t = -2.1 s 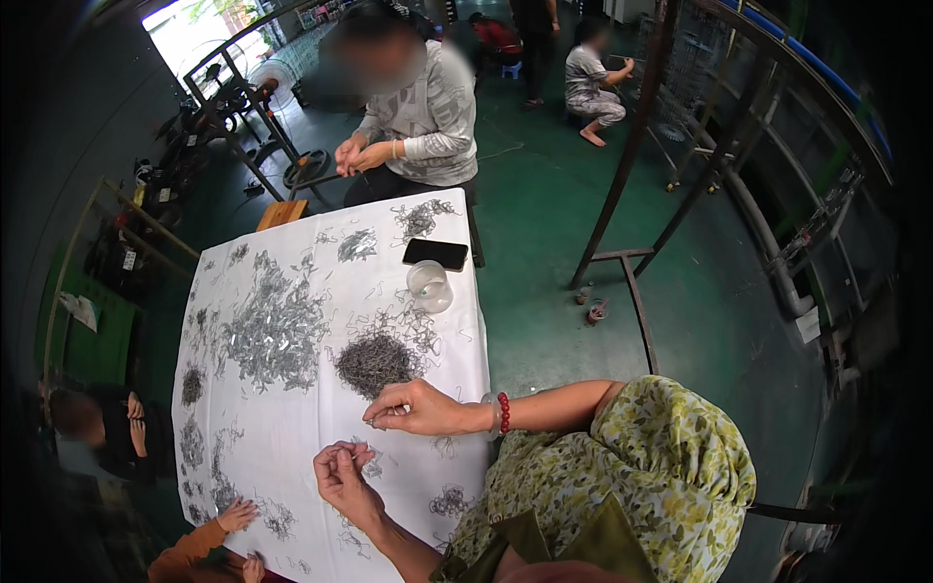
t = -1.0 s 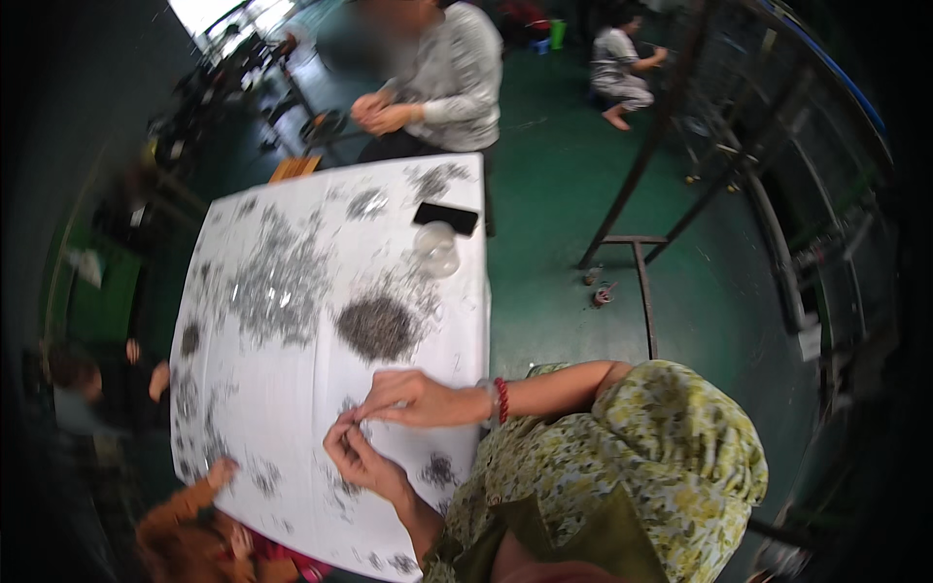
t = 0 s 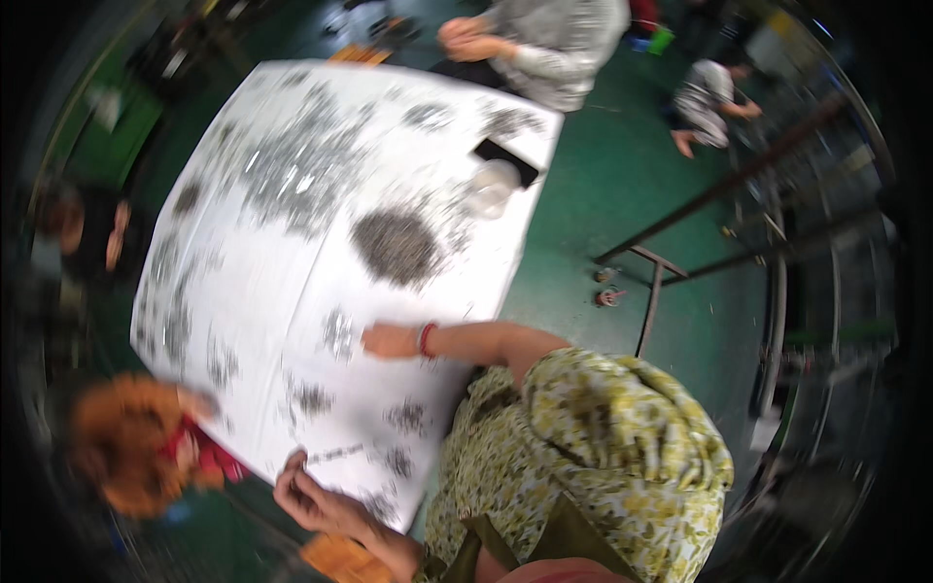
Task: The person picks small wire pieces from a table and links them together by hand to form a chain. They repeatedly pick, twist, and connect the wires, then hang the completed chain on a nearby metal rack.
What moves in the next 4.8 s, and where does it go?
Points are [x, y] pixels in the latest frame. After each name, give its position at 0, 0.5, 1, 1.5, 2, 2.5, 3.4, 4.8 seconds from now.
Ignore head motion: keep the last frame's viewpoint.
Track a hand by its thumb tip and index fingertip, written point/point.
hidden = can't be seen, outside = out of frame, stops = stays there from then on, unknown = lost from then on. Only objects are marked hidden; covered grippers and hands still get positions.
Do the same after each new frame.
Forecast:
linked wire chain: [334, 453] [353, 387] [353, 381] [343, 390] [358, 399] [368, 391] [409, 372] [415, 350]
flat metal link: hidden [344, 359] [339, 372] [331, 383] hidden hidden hidden hidden
left hand: [295, 476]/[295, 472] [321, 391]/[316, 385] [340, 374]/[334, 369] [334, 382]/[330, 378] [343, 389]/[339, 388] [316, 371]/[298, 353] [308, 377]/[292, 360] [330, 383]/[324, 373]
right hand: [375, 352]/[374, 351] [352, 360]/[331, 345] [350, 375]/[338, 365] [346, 386]/[333, 377] [347, 397]/[335, 388] [360, 391]/[347, 378] [385, 364]/[372, 348] [431, 320]/[422, 308]

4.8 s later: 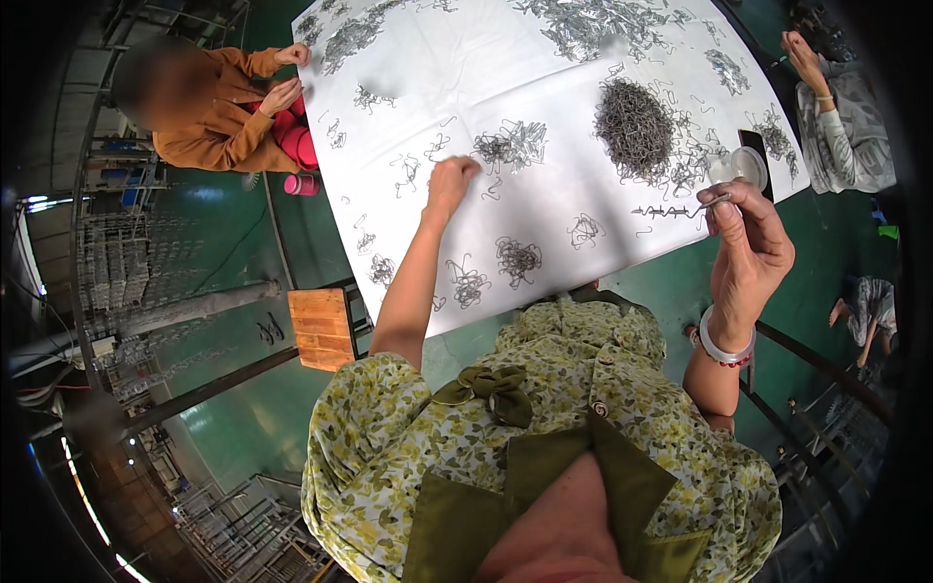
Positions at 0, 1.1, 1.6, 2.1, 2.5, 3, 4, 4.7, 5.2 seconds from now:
linked wire chain: [676, 210] [628, 169] [590, 169] [467, 210] [429, 245] [509, 249] [704, 229] [793, 301] [762, 313]
small wire hook: [477, 168] [625, 148] hidden hidden hidden hidden hidden hidden hidden
flat metal link: hidden hidden hidden hidden [549, 144] [564, 169] [717, 224] hidden hidden
left hand: [473, 173]/[474, 161] [628, 164]/[624, 160] [564, 167]/[567, 156] [451, 211]/[430, 205] [416, 248]/[398, 245] [504, 241]/[498, 234] [680, 232]/[679, 190] [512, 134]/[509, 131] [665, 211]/[667, 207]
right hand: [717, 203]/[719, 187] [639, 175]/[636, 151] [611, 183]/[612, 145] [555, 144]/[550, 140] [558, 160]/[552, 159] [568, 175]/[566, 172] [726, 231]/[732, 219] [805, 305]/[815, 289] [760, 321]/[771, 305]

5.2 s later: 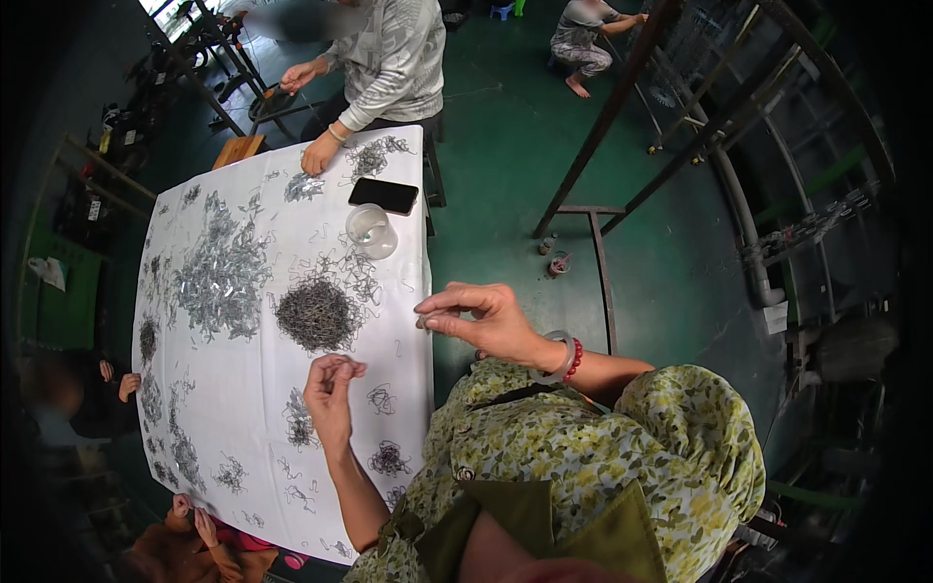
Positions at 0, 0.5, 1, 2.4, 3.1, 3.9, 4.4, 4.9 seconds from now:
linked wire chain: [423, 324] [402, 337] [398, 344] hidden [459, 387] [424, 327] [431, 333] [420, 344]
small wire hook: [359, 370] [391, 335] [390, 341] hidden hidden hidden hidden hidden
flat metal link: hidden hidden hidden hidden [399, 326] [399, 292] [387, 302] hidden
left hand: [345, 368]/[344, 363] [399, 345]/[394, 344] [390, 347]/[389, 347] [450, 446]/[448, 442] [450, 395]/[446, 393] [420, 320]/[408, 314] [407, 315]/[395, 315] [393, 366]/[365, 363]
right hand: [431, 325]/[418, 310] [411, 334]/[394, 324] [419, 348]/[401, 329] [321, 402]/[316, 403] [397, 322]/[405, 319] [425, 290]/[400, 292] [403, 291]/[385, 298] [402, 322]/[394, 322]

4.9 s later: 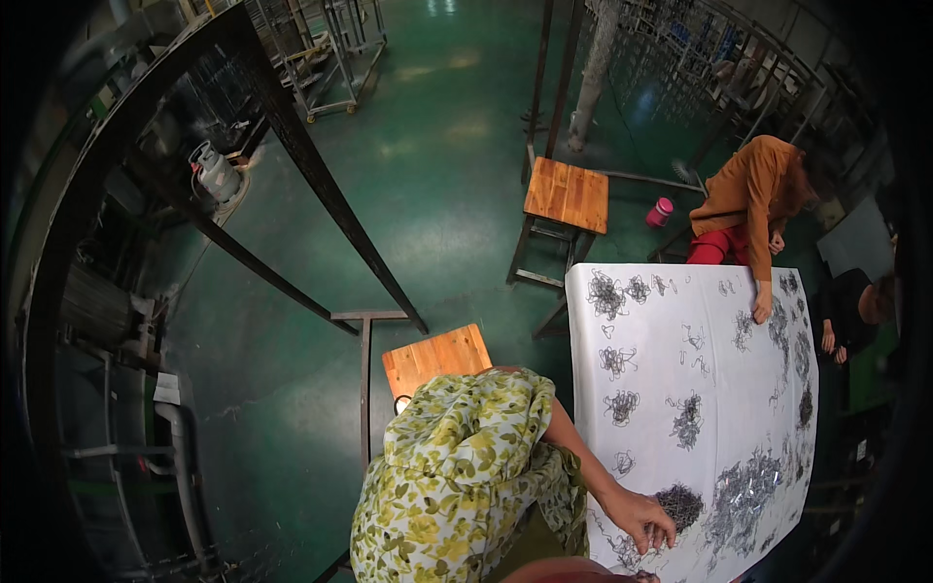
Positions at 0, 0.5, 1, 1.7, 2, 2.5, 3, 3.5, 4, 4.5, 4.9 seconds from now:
linked wire chain: [620, 563] [599, 574] [605, 540] [606, 556] [602, 557] [594, 555] [598, 558] [591, 552] [598, 551] [596, 534] [571, 510]
small wire hook: hidden hidden hidden hidden hidden [687, 388] [607, 567] [597, 558] hidden hidden hidden
left hand: [644, 547]/[662, 542] [670, 352]/[669, 349] [658, 398]/[657, 394] [685, 387]/[685, 388] [678, 370]/[675, 368] [683, 394]/[682, 390] [608, 561]/[607, 565] [599, 551]/[603, 554] [612, 550]/[606, 553] [590, 532]/[595, 533] [560, 505]/[561, 507]
right hand: [635, 579]/[639, 577] outside [601, 581]/outside [593, 567]/[600, 571] [588, 570]/[593, 574] [584, 573]/[590, 575] [589, 557]/[593, 559] [582, 552]/[589, 556] [585, 554]/[594, 558] [628, 533]/[627, 528] [666, 439]/[663, 439]

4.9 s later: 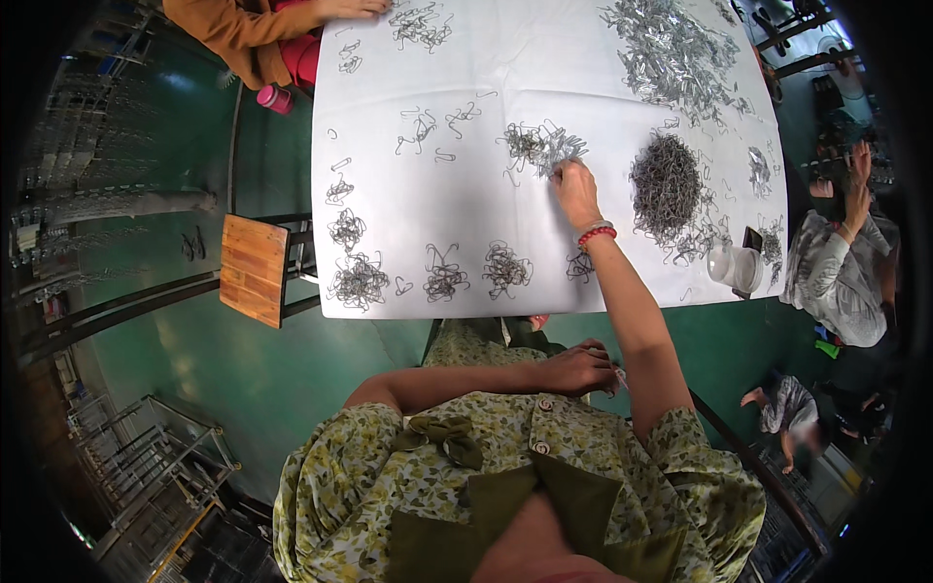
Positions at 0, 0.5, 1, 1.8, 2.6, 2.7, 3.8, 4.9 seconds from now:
linked wire chain: [617, 373] hidden hidden [662, 400] [649, 423] [647, 419] [701, 423] [674, 430]
flat metal link: hidden hidden [557, 165] [678, 412] hidden hidden hidden hidden
small wire hook: hidden hidden hidden hidden hidden hidden [542, 164] [682, 430]
left hand: [606, 390]/[609, 388] [601, 382]/[604, 379] [594, 382]/[598, 377] [661, 386]/[663, 383] [654, 401]/[665, 395] [646, 375]/[655, 369] [541, 171]/[541, 168] [672, 421]/[678, 419]
right hand: [558, 175]/[558, 177] [585, 193]/[582, 187] [560, 187]/[556, 178] [665, 425]/[674, 417] [670, 436]/[681, 434] [674, 440]/[685, 437] [711, 417]/[722, 408] [679, 428]/[688, 418]

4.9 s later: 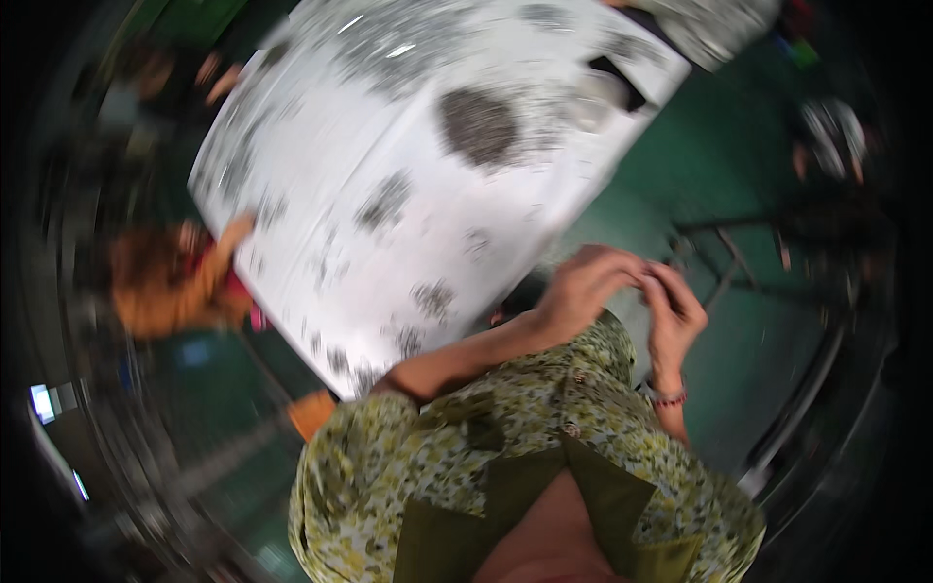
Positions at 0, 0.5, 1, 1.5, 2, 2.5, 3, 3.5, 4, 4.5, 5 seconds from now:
linked wire chain: [639, 280] [509, 321] [517, 293] [525, 264] [577, 253] [569, 277] [587, 264] [626, 247] [635, 228] [623, 272] [502, 288]
flat metal link: hidden hidden hidden [538, 200] [580, 230] hidden hidden hidden hidden hidden hidden
small wire hook: hidden hidden hidden hidden hidden hidden hidden [591, 243] [631, 221] hidden hidden
left hand: [621, 277]/[624, 270] [589, 333]/[589, 328] [561, 319]/[565, 312] [533, 263]/[532, 255] [579, 237]/[574, 226] [510, 258]/[498, 238] [426, 231]/[428, 230] [582, 230]/[582, 225] [630, 230]/[628, 227] [615, 271]/[614, 265] [569, 296]/[571, 291]
right hand: [647, 271]/[646, 255] [437, 197]/[430, 196] [445, 177]/[441, 175] [541, 204]/[523, 197] [586, 235]/[581, 227] [614, 232]/[612, 222] [627, 260]/[623, 242] [626, 244]/[617, 226] [642, 236]/[635, 218] [597, 178]/[583, 162] [426, 186]/[414, 189]

